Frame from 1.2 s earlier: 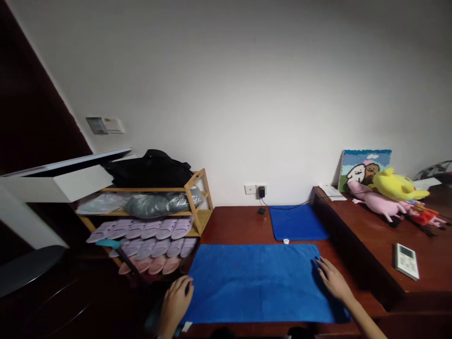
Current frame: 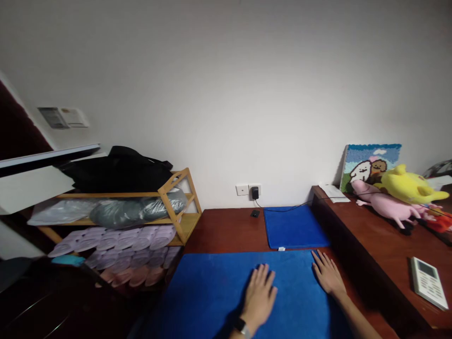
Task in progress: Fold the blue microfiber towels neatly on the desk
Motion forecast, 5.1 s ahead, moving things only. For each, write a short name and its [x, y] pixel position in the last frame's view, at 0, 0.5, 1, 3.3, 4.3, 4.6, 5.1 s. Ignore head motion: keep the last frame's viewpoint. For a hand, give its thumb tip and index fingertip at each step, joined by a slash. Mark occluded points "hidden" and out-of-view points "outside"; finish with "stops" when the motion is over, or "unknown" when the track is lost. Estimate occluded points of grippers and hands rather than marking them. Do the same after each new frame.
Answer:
light blue microfiber towel: [240, 295] [240, 295] [243, 295] [208, 321] [185, 329] outside outside
left hand: [273, 290]/[274, 272] outside/[350, 318] [339, 333]/[346, 335] unknown
right hand: [314, 265]/[313, 253] [316, 261]/[315, 251] [317, 255]/[318, 254] [204, 248]/[200, 247] [190, 257]/[189, 251] [232, 259]/[233, 254] [318, 300]/[306, 275]

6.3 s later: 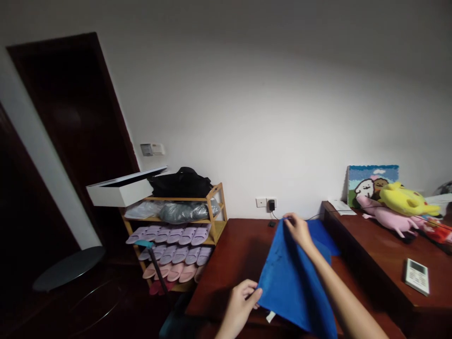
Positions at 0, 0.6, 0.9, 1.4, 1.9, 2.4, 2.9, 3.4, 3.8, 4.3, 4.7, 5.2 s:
light blue microfiber towel: [293, 282] [256, 277] stops
left hand: [262, 287]/[260, 292] [225, 292]/[221, 305] [222, 296]/[220, 309] [246, 289]/[249, 283] [248, 288]/[245, 275] [234, 294]/[228, 281] [268, 280]/[266, 268] unknown
right hand: [286, 220]/[282, 217] [278, 299]/[280, 284] [282, 308]/[285, 291] [283, 297]/[287, 282] [282, 299]/[283, 284] [279, 282]/[283, 270] [280, 284]/[285, 271] [277, 268]/[281, 259] [276, 262]/[281, 253] stops

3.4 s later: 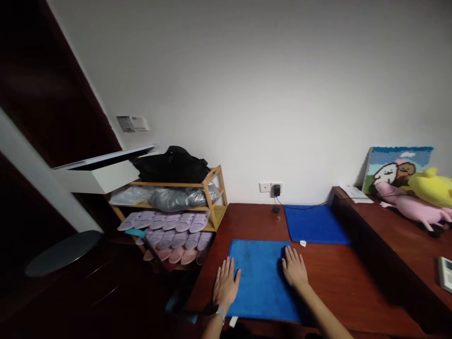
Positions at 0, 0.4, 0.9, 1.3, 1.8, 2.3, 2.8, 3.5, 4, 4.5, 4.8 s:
light blue microfiber towel: [261, 278] [261, 278] [261, 278] [261, 278] [261, 278] [261, 278] [261, 278] [261, 278] [244, 281] outside outside
dark blue microfiber towel: [316, 224] [316, 224] [316, 224] [316, 224] [316, 224] [316, 224] [314, 223] [329, 274] [353, 308] stops
right hand: [283, 259]/[286, 248] [281, 252]/[285, 242] [282, 253]/[286, 243] [283, 252]/[286, 243] [283, 252]/[286, 242] [275, 246]/[277, 238] [301, 236]/[302, 227] [309, 300]/[311, 281] [277, 319]/[267, 305] outside outside

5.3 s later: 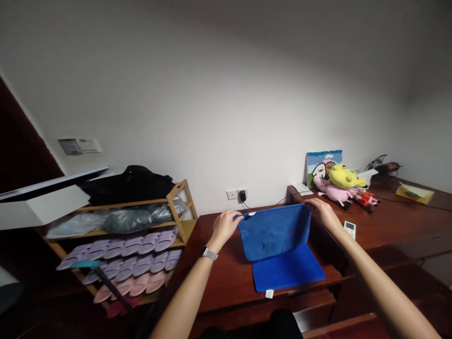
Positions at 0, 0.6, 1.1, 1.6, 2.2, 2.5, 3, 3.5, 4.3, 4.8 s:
light blue microfiber towel: [275, 232] [282, 256] [283, 256] [280, 258] [245, 263] [240, 267] stops
left hand: [242, 217]/[243, 218] [257, 283]/[261, 286] [260, 288]/[263, 291] [280, 279]/[280, 263] [239, 284]/[241, 269] [231, 290]/[234, 273] [239, 281]/[242, 266] [237, 271]/[233, 260] [256, 255]/[255, 246] [226, 258]/[218, 252]
right hand: [308, 206]/[303, 205] [319, 276]/[314, 273] [320, 275]/[316, 275] [306, 269]/[303, 262] [270, 272]/[272, 260] [270, 282]/[270, 269] [261, 267]/[265, 256] [264, 270]/[268, 259] [262, 255]/[266, 246] [259, 247]/[263, 238]

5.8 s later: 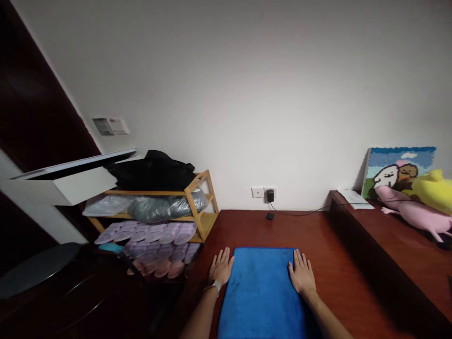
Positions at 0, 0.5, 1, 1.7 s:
light blue microfiber towel: [263, 292] [263, 292] [269, 297] [294, 266]
left hand: [232, 259]/[229, 249] [204, 287]/[203, 273] stops
right hand: [290, 263]/[295, 251] [283, 269]/[287, 255] [250, 304]/[258, 282] [280, 274]/[284, 259]

